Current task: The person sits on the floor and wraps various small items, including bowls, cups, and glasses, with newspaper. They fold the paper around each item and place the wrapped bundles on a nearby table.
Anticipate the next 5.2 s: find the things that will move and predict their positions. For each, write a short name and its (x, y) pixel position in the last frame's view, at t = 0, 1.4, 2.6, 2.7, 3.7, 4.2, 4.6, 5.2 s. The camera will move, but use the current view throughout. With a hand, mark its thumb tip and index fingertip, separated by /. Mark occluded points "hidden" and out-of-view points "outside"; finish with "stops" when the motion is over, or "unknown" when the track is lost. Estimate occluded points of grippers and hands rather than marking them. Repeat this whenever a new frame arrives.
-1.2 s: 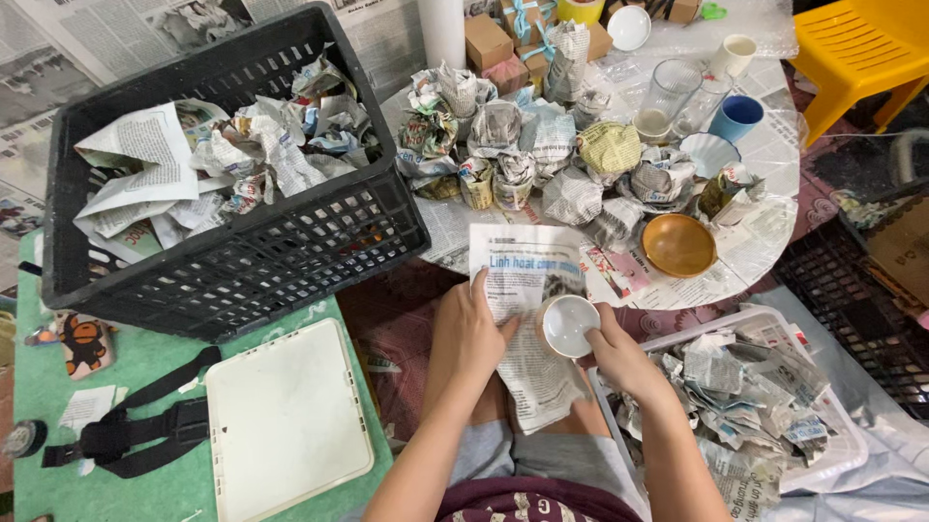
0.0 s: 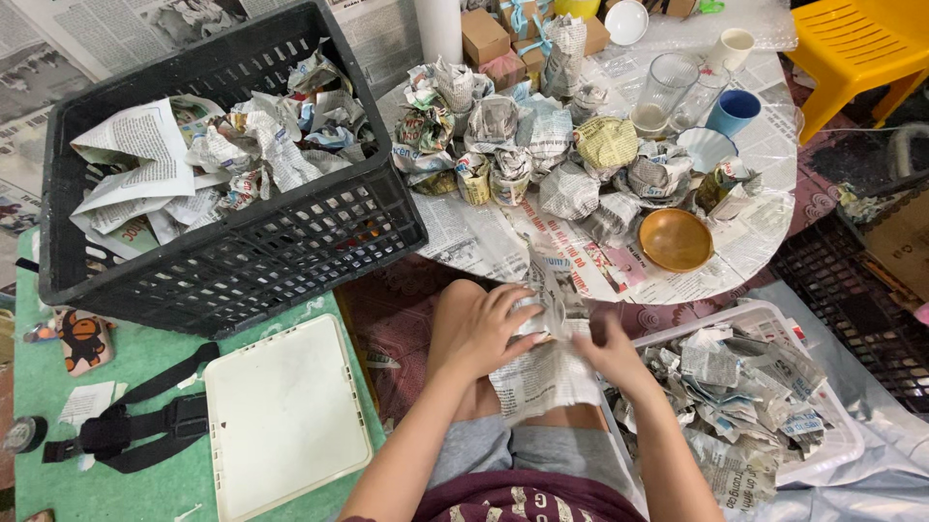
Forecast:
newspaper sheet with blue headline: (547, 345) (537, 318) (549, 309) (550, 306) (543, 305) (538, 317) stops
left hand: (540, 341)/(537, 309) (521, 338)/(533, 307) (541, 339)/(541, 328) (545, 340)/(542, 329) (557, 344)/(552, 326) (559, 349)/(510, 308) (548, 341)/(545, 314) (540, 348)/(541, 314)
right hand: (567, 330)/(585, 312) (554, 354)/(555, 326) (562, 327)/(572, 323) (561, 328)/(574, 322) (573, 302)/(560, 290) (568, 298)/(563, 310) (566, 301)/(566, 297) (553, 359)/(558, 325)

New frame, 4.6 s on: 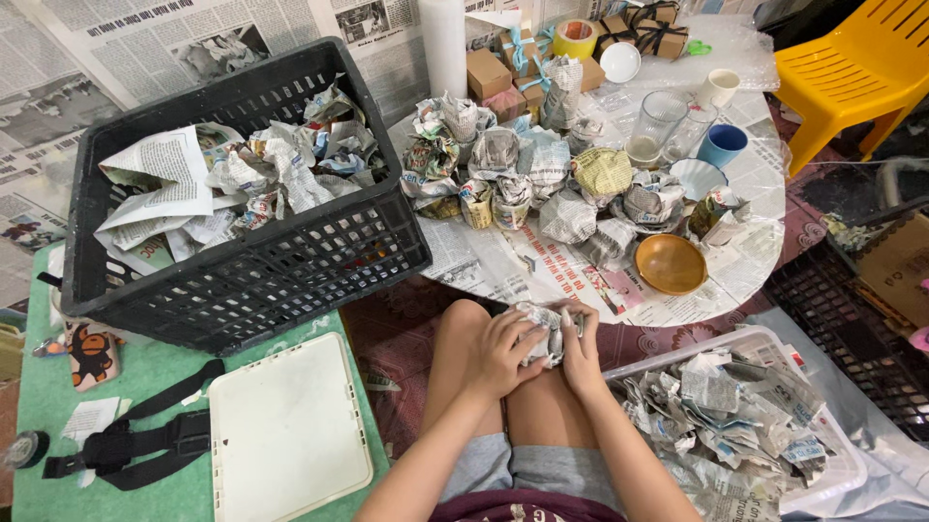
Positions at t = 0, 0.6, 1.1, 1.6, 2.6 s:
right hand: (565, 319)/(565, 315) (553, 375)/(557, 341) (550, 374)/(554, 343) (550, 371)/(550, 355) (576, 329)/(569, 319)

